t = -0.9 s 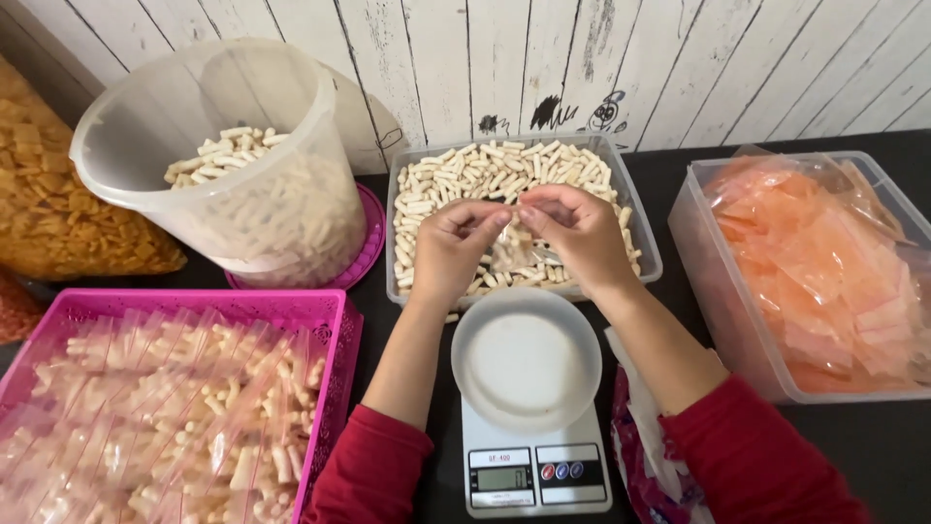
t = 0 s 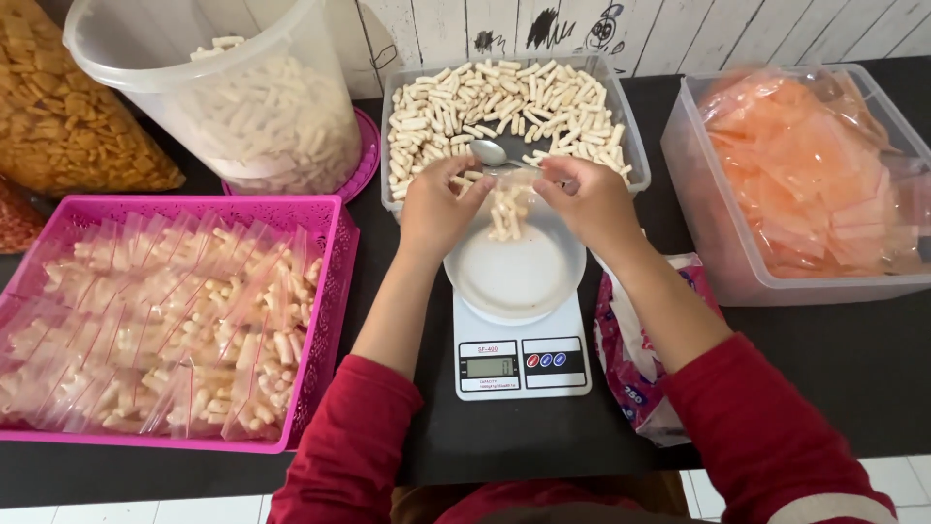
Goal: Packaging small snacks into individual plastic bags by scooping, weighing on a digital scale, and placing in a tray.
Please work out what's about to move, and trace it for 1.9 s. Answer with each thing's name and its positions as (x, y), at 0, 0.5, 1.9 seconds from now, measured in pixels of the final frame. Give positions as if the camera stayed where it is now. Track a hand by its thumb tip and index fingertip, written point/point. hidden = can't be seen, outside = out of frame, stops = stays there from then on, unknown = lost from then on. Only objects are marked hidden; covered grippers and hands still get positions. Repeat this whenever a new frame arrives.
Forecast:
small clear bag of white snack sticks: (508, 207) (510, 216) (329, 222)
left hand: (492, 181)/(476, 161) (448, 185)/(422, 159) (307, 194)/(318, 197)
right hand: (537, 181)/(545, 162) (581, 179)/(586, 158) (339, 199)/(334, 185)

